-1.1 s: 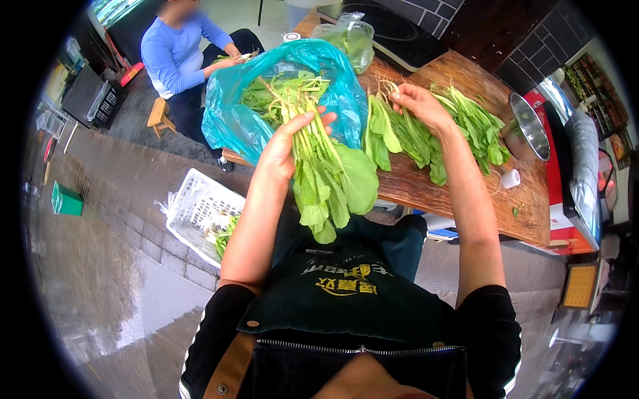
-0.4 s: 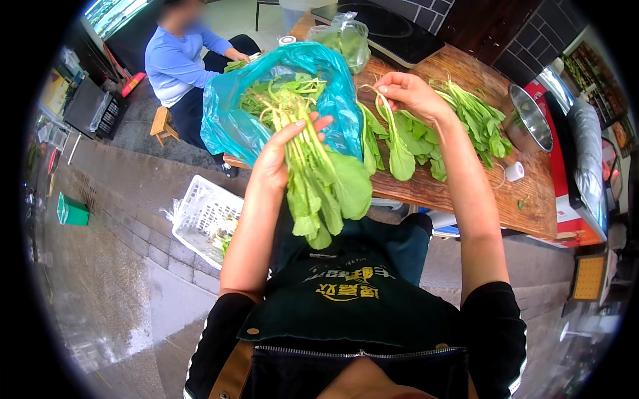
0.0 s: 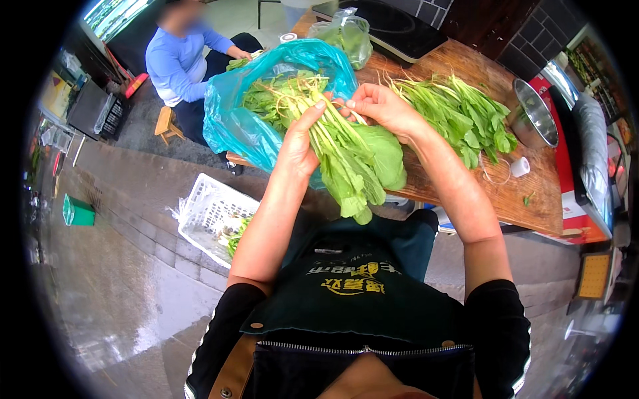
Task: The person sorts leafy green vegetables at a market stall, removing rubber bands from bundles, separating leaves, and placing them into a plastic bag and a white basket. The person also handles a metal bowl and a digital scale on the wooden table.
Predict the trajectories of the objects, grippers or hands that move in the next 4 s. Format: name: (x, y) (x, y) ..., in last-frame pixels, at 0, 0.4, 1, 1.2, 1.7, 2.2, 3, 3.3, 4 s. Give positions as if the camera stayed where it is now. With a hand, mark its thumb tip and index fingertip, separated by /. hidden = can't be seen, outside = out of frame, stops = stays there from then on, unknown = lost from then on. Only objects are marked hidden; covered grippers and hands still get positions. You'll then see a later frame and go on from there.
bunch of leafy greens: (347, 158) (334, 168) (341, 179) (340, 184) (337, 208) (315, 198) (267, 127) (292, 131) (283, 136)
single leafy green stalk: (384, 150) (390, 173) (412, 167) (401, 166) (396, 197) hidden hidden hidden hidden
metal bowl: (532, 115) (532, 115) (532, 115) (532, 115) (532, 115) (532, 115) (530, 117) (535, 114) (473, 56)
left hand: (320, 103)/(331, 96) (315, 110)/(329, 103) (336, 128)/(349, 117) (333, 133)/(345, 120) (316, 159)/(333, 144) (263, 144)/(283, 129) (251, 69)/(259, 70) (269, 64)/(279, 65) (246, 85)/(257, 78)
right hand: (347, 104)/(351, 108) (357, 134)/(354, 141) (359, 131)/(364, 129) (358, 142)/(362, 139) (350, 168)/(352, 169) (375, 152)/(366, 152) (550, 142)/(552, 148) (542, 148)/(540, 144) (500, 85)/(495, 83)

